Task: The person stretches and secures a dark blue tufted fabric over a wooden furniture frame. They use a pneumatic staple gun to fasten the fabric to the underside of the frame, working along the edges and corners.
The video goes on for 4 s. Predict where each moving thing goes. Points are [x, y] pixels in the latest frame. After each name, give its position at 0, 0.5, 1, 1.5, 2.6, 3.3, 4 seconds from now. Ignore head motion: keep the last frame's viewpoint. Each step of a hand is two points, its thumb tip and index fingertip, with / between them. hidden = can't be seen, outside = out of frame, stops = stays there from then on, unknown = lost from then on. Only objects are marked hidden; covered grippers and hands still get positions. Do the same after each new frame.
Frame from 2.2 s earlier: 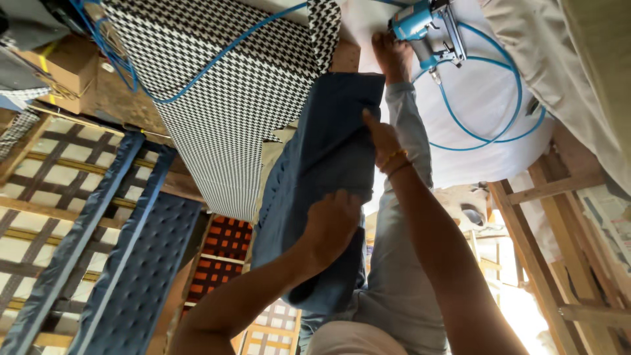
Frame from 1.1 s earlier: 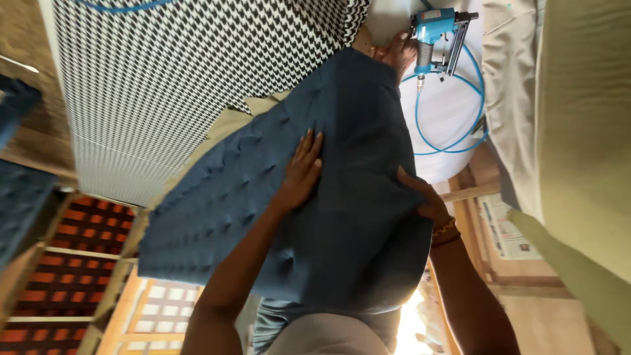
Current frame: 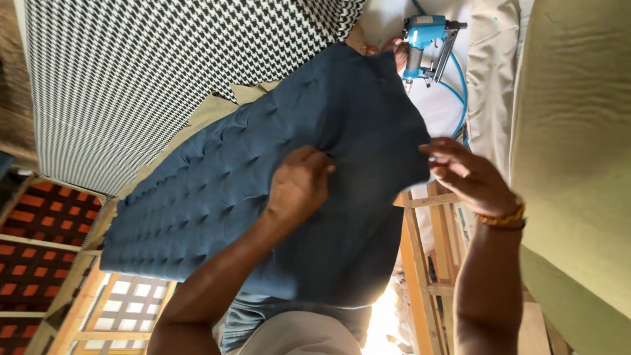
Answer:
dark blue tufted fabric: [296, 187] [311, 196] [314, 183] [315, 177] [313, 175] [298, 183] [277, 187]
left hand: [328, 164]/[327, 163] [317, 163]/[318, 163] [340, 206]/[339, 176] [358, 238]/[343, 175] [339, 278]/[335, 258] [376, 340]/[386, 333] [306, 202]/[308, 177]
right hand: [429, 169]/[425, 140] [385, 155]/[381, 150] [369, 206]/[376, 187] [381, 197]/[386, 171] [362, 183]/[377, 156] [338, 183]/[348, 174] [367, 182]/[359, 179]

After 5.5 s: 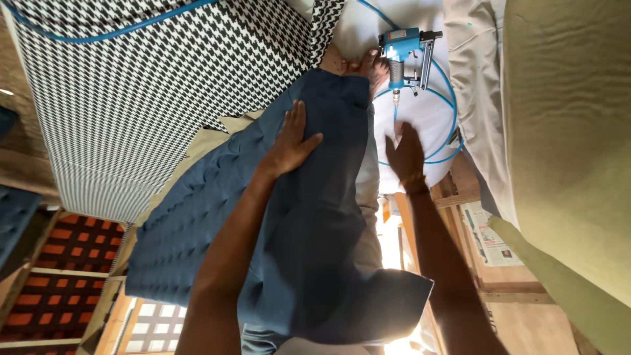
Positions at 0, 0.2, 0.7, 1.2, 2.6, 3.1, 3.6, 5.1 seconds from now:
dark blue tufted fabric: [286, 212] [296, 207] [297, 206] [294, 206] [281, 213] [281, 214] [258, 205] [184, 183]
blue pneumatic staple gun: [407, 54] [407, 54] [407, 54] [407, 54] [407, 54] [408, 87] hidden [327, 116]
left hand: [320, 137]/[299, 103] [321, 127]/[304, 94] [308, 103]/[299, 84] [296, 102]/[290, 86] [321, 118]/[314, 100] [313, 120]/[312, 98] [308, 110]/[305, 90] [277, 104]/[278, 84]
right hand: [385, 135]/[396, 124] [359, 65]/[363, 57] [358, 86]/[366, 72] [346, 103]/[346, 119] [297, 115]/[285, 99] [370, 68]/[386, 64] unknown

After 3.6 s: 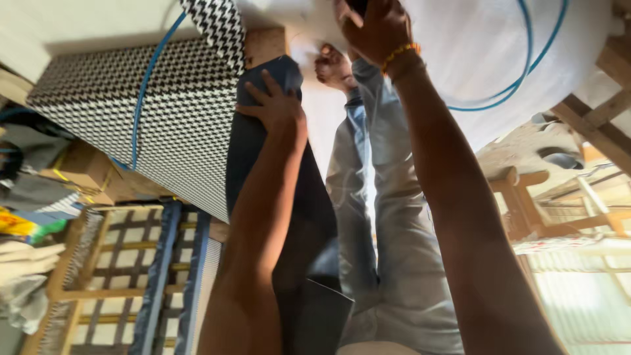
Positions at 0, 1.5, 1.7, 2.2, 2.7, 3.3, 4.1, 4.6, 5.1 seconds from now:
dark blue tufted fabric: [301, 222] [227, 229] [230, 229] [205, 150] [208, 200] [225, 205] [238, 210] [257, 194] [291, 195]
blue pneumatic staple gun: hidden [320, 97] [331, 83] [336, 75] [339, 76] [321, 72] [387, 10] [381, 5] [381, 5]
left hand: [300, 105]/[289, 87] [261, 123]/[253, 104] [261, 123]/[253, 103] [288, 119]/[289, 108] [274, 86]/[263, 87] [285, 80]/[278, 72] [362, 104]/[347, 107] [294, 139]/[251, 145] [356, 314]/[356, 296]

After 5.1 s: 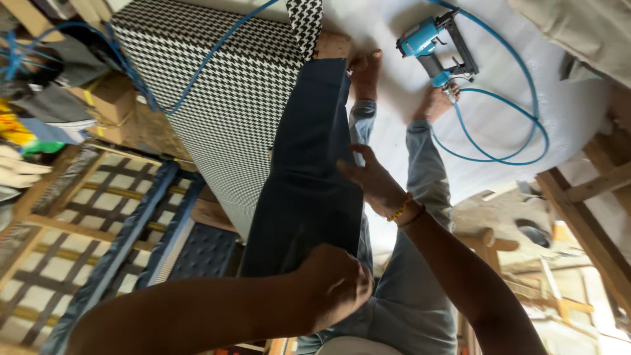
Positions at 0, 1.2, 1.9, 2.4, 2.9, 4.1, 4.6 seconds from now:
dark blue tufted fabric: [306, 182] [334, 220] [341, 223] [332, 214] [327, 219] [290, 217] [286, 219]
left hand: [354, 285]/[356, 271] [333, 183]/[328, 180] [339, 186]/[332, 182] [280, 177]/[280, 158] [296, 194]/[314, 182] [326, 280]/[348, 258] [294, 194]/[293, 180]
right hand: [349, 173]/[349, 150] [377, 187]/[382, 178] [380, 171]/[391, 172] [353, 176]/[337, 176] [365, 177]/[376, 163] [409, 214]/[392, 214] [426, 218]/[408, 219]

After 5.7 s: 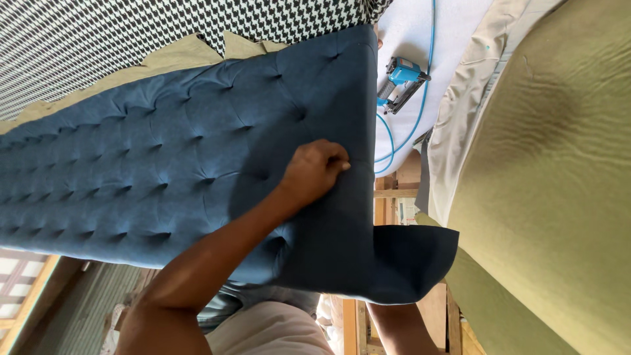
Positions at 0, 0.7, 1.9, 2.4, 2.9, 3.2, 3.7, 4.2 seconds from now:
left hand: [347, 164]/[344, 160] [343, 165]/[343, 161] [345, 159]/[339, 161] [328, 148]/[329, 110] [402, 199]/[423, 165] [368, 135]/[350, 138] [334, 172]/[338, 171] [331, 174]/[336, 171]
right hand: [385, 232]/[367, 226] [379, 226]/[363, 220] [373, 164]/[364, 166] [361, 209]/[352, 207] [373, 231]/[364, 228] [380, 239]/[372, 236] [389, 241]/[381, 238] [381, 241]/[372, 236]

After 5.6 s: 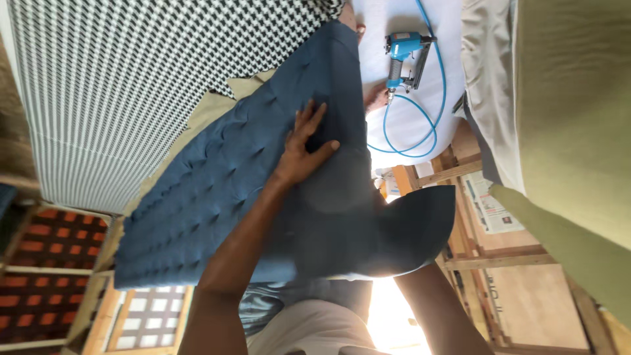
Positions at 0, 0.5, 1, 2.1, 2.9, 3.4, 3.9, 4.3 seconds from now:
dark blue tufted fabric: [276, 182] [293, 173] [279, 132] [279, 98] [321, 107] stops
blue pneumatic staple gun: [407, 57] [407, 57] [407, 57] hidden hidden [409, 153] [390, 178] [382, 177]
left hand: [338, 146]/[326, 103] [350, 183]/[335, 133] [310, 183]/[317, 163] [300, 154]/[319, 104] [305, 158]/[327, 111] [296, 154]/[321, 106] stops
right hand: [367, 174]/[359, 165] [330, 144]/[331, 142] [294, 130]/[286, 127] [252, 110]/[250, 102] [330, 77]/[337, 70] [350, 165]/[344, 151] [309, 197]/[305, 190] [303, 194]/[300, 186]

